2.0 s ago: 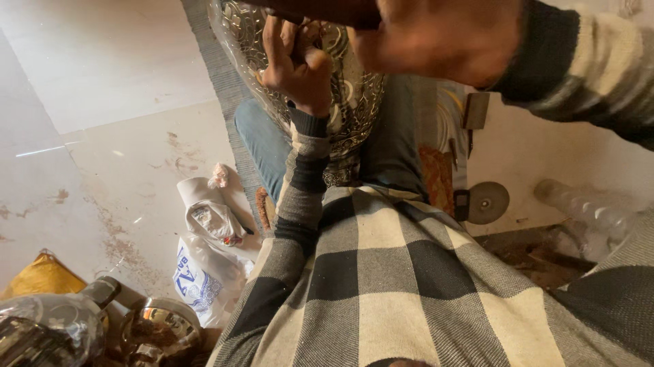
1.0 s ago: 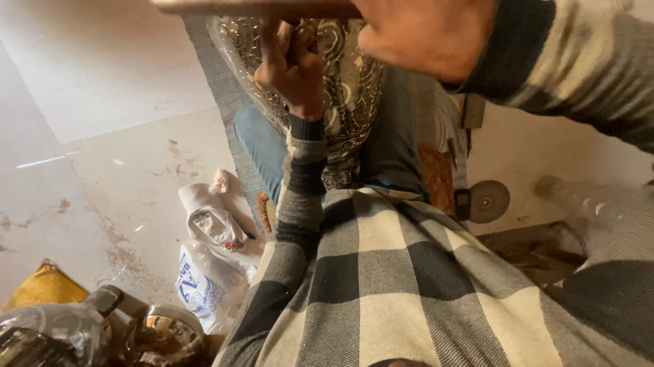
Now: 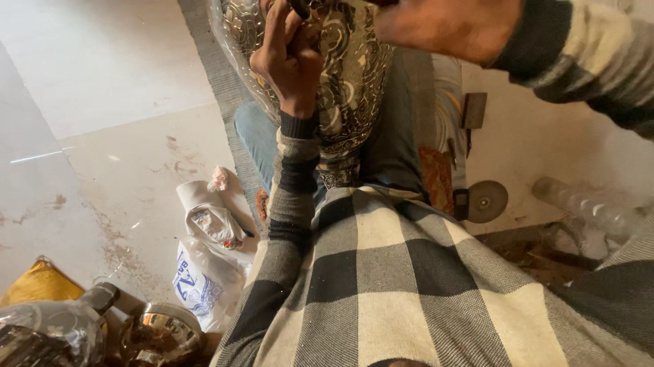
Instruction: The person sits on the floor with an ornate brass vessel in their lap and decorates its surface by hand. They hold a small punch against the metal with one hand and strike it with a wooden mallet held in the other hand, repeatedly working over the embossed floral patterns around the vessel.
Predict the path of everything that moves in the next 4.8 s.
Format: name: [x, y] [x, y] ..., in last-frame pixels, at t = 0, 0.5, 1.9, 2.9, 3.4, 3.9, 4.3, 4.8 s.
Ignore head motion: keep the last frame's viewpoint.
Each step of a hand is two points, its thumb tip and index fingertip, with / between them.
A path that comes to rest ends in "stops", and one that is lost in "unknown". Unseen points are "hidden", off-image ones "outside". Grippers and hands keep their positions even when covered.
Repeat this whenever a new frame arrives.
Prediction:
wooden mallet stick: [382, 2] hidden [421, 3] [423, 6] [421, 6] [439, 0] [403, 10] outside
small metal punch: [299, 9] [305, 11] [317, 12] [324, 12] [327, 12] [330, 11] [333, 11] [342, 3]
left hand: [293, 28]/outside [294, 24]/outside [303, 14]/outside [311, 13]/outside [316, 15]/[317, 15] [316, 19]/[320, 12] [320, 18]/[322, 15] [315, 16]/[332, 11]

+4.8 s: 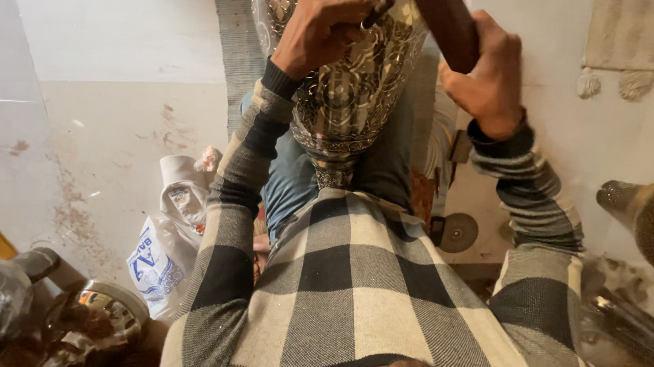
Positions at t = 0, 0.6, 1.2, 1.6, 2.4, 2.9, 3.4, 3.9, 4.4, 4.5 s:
wooden mallet stick: [448, 25] [460, 23] [462, 48] [458, 7] outside outside outside [441, 3] outside [428, 3]
small metal punch: [376, 13] [387, 11] [362, 6] [379, 2] outside outside [380, 1] [378, 5] [381, 10] [377, 12]
left hand: [348, 19]/[366, 17] [358, 24]/[381, 0] [356, 14]/[356, 13] [363, 16]/[362, 12] [354, 6]/outside [362, 10]/outside [363, 13]/outside [357, 12]/outside [359, 12]/outside [360, 12]/outside
right hand: [447, 55]/[457, 44] [452, 75]/[461, 64] [407, 114]/[420, 109] [429, 60]/[450, 40] [453, 16]/outside [448, 31]/outside [441, 46]/[453, 30] [436, 65]/[447, 46] [432, 63]/[446, 46] [429, 67]/[440, 47]

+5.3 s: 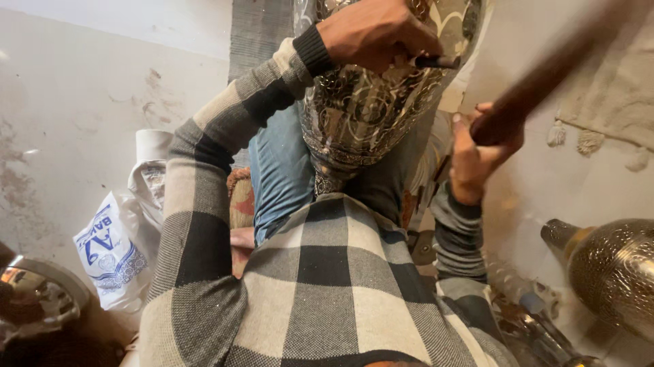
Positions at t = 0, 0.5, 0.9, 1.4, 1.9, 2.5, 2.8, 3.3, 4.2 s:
wooden mallet stick: [547, 73] [474, 67] [480, 72] [488, 71] [481, 51] [527, 57] [490, 53] [499, 80] [490, 71]
small metal punch: [434, 62] [431, 66] [431, 69] [426, 45] [426, 46] [429, 50] [430, 53] [429, 56] [426, 64]
left hand: [410, 53]/[428, 53] [408, 57]/[428, 56] [410, 56]/[433, 63] [398, 44]/[420, 35] [396, 48]/[415, 35] [396, 47]/[420, 40] [399, 48]/[420, 44] [398, 47]/[415, 47] [401, 49]/[416, 54]
right hand: [465, 118]/[486, 114] [447, 131]/[458, 129] [440, 141]/[449, 138] [433, 137]/[455, 125] [469, 105]/[486, 98] [464, 109]/[483, 95] [461, 116]/[481, 99] [451, 130]/[465, 125] [438, 130]/[452, 125]

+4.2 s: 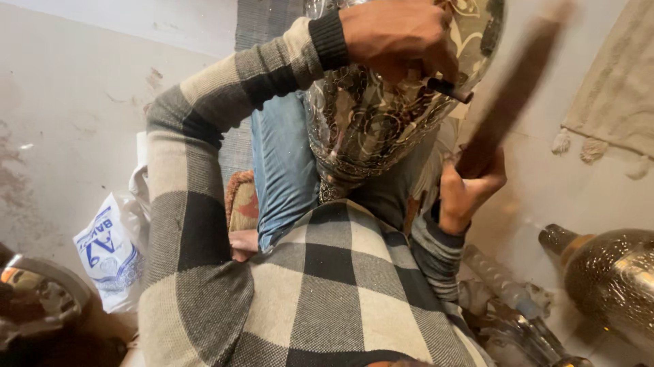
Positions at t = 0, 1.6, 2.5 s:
wooden mallet stick: [511, 97] [488, 130] [455, 147]
small metal punch: [448, 90] [439, 103] hidden
left hand: [421, 72]/[437, 79] [420, 67]/[439, 94] outside
right hand: [453, 152]/[468, 149] [424, 162]/[437, 164] [410, 174]/[419, 169]

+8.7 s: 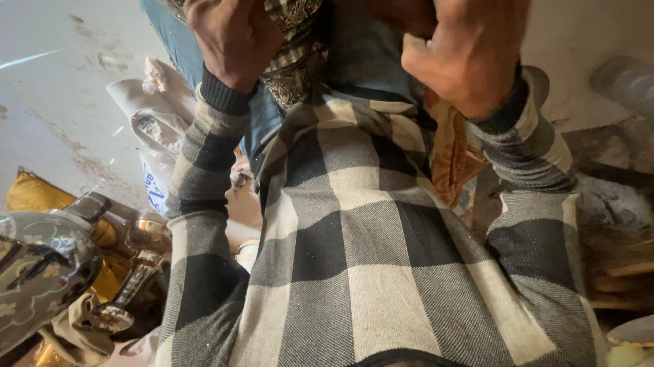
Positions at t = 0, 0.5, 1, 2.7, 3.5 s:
wooden mallet stick: [401, 12] [406, 11] [414, 11] [402, 8] [385, 21]
right hand: [416, 26]/outside [427, 15]/outside [413, 23]/outside [402, 19]/outside [368, 54]/[391, 41]

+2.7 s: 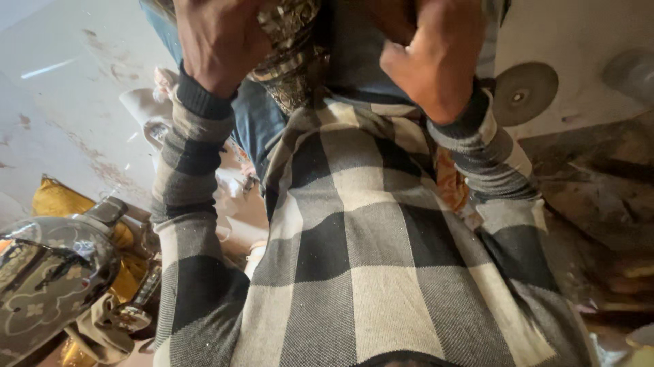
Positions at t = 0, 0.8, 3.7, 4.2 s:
wooden mallet stick: [391, 17] [378, 29] [373, 8] outside
left hand: [238, 12]/outside outside/[226, 4] outside [193, 5]/outside
right hand: [393, 28]/[413, 6] [363, 61]/[386, 48] [368, 42]/outside [330, 37]/outside

